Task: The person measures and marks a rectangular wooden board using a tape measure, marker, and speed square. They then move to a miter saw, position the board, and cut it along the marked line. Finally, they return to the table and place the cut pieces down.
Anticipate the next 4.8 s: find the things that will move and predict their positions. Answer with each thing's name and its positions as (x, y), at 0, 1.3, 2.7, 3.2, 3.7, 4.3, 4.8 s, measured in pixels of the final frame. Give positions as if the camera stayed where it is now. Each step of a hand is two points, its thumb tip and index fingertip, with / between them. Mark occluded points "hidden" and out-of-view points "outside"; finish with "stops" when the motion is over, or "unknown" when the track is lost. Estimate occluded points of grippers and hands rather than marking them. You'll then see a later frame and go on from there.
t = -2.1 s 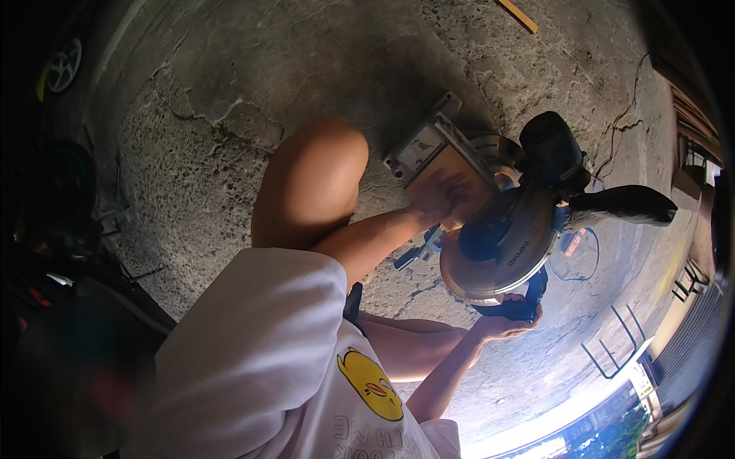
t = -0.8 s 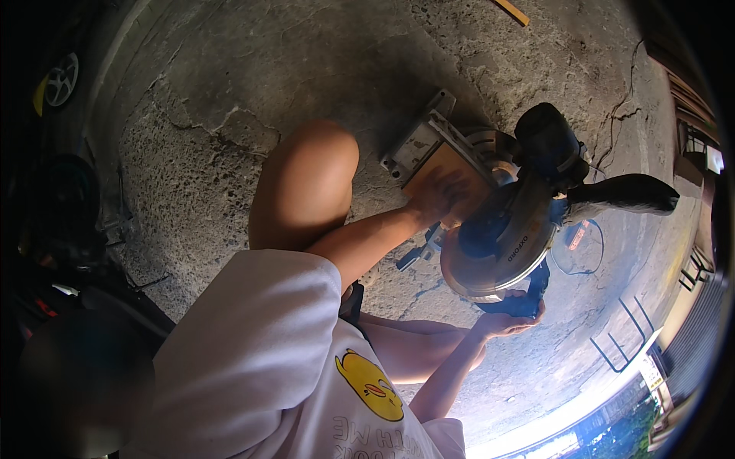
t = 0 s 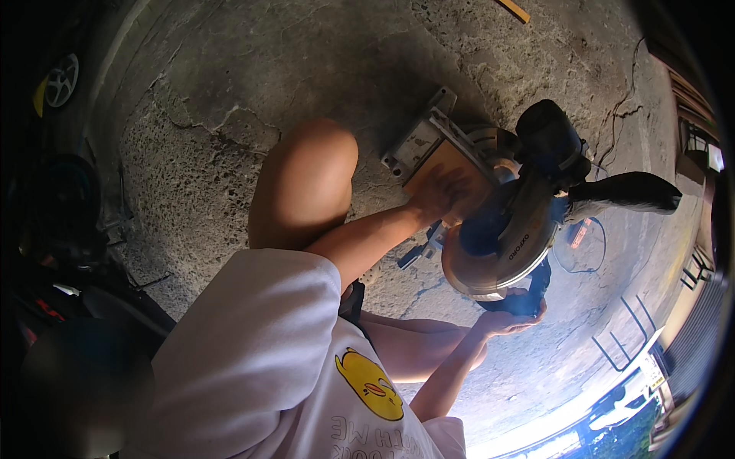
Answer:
miter saw with blue handle: (512, 216) (512, 216) (566, 199) (566, 201) (567, 201) (564, 198) (562, 199)
left hand: (449, 202)/(468, 188) (448, 199)/(467, 186) (446, 204)/(469, 188) (441, 201)/(468, 186) (439, 201)/(468, 187) stops
right hand: (538, 323)/(539, 296) (536, 322)/(539, 296) (656, 236)/(638, 227) (658, 227)/(639, 220) (658, 229)/(642, 218) (657, 226)/(641, 214) (658, 226)/(642, 211)

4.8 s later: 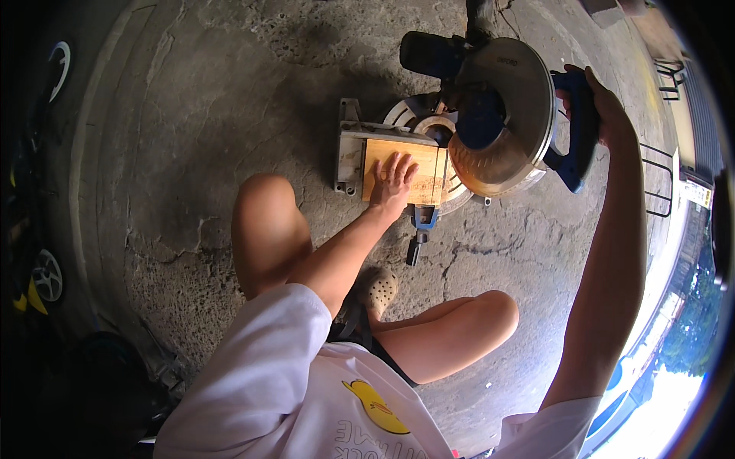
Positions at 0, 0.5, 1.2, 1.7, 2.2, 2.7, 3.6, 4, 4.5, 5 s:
miter saw with blue handle: (491, 115) (494, 114) (490, 123) (477, 150) (472, 159) (470, 163) (469, 168) (465, 166) (461, 165) (460, 165)
right hand: (587, 68)/(565, 68) (588, 69)/(566, 69) (590, 86)/(568, 82) (583, 172)/(564, 154) (573, 198)/(555, 177) (566, 207)/(550, 185) (559, 221)/(546, 197) (554, 223)/(541, 199) (548, 229)/(533, 205) (546, 230)/(532, 206)

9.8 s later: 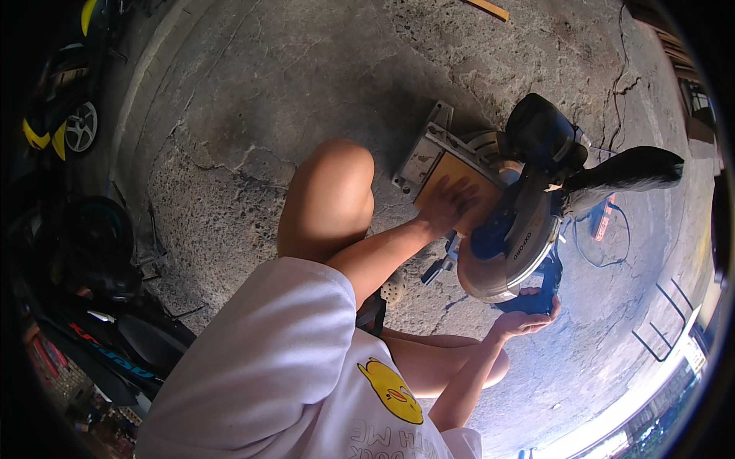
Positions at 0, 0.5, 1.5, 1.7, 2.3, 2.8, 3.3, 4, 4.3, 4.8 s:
miter saw with blue handle: (514, 220) (514, 220) (512, 219) (514, 219) (514, 219) (514, 219) (513, 220) (512, 218) (512, 219) (540, 213)
right hand: (551, 321)/(555, 294) (550, 322)/(554, 293) (548, 320)/(551, 294) (547, 321)/(551, 294) (544, 323)/(550, 295) (543, 322)/(550, 295) (542, 321)/(549, 295) (538, 320)/(545, 296) (536, 319)/(543, 295) (608, 280)/(604, 263)

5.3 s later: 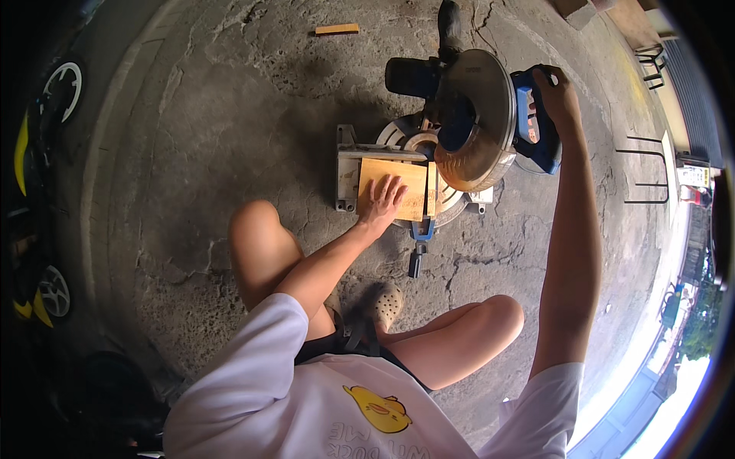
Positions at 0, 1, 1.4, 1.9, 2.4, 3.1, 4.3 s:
rectangular wooden board: (393, 189) (367, 199) (364, 197) (376, 206) (312, 103) (273, 77) (283, 116)
left hand: (393, 208)/(406, 186) (317, 176)/(324, 154) (334, 196)/(337, 169) (353, 210)/(356, 181) (272, 99)/(278, 105) (203, 121)/(227, 118) unknown
right hand: (534, 71)/(539, 70) (389, 256)/(422, 210) (399, 249)/(412, 222) (390, 256)/(406, 222) (424, 239)/(436, 247) (400, 239)/(386, 192) (248, 147)/(295, 155)

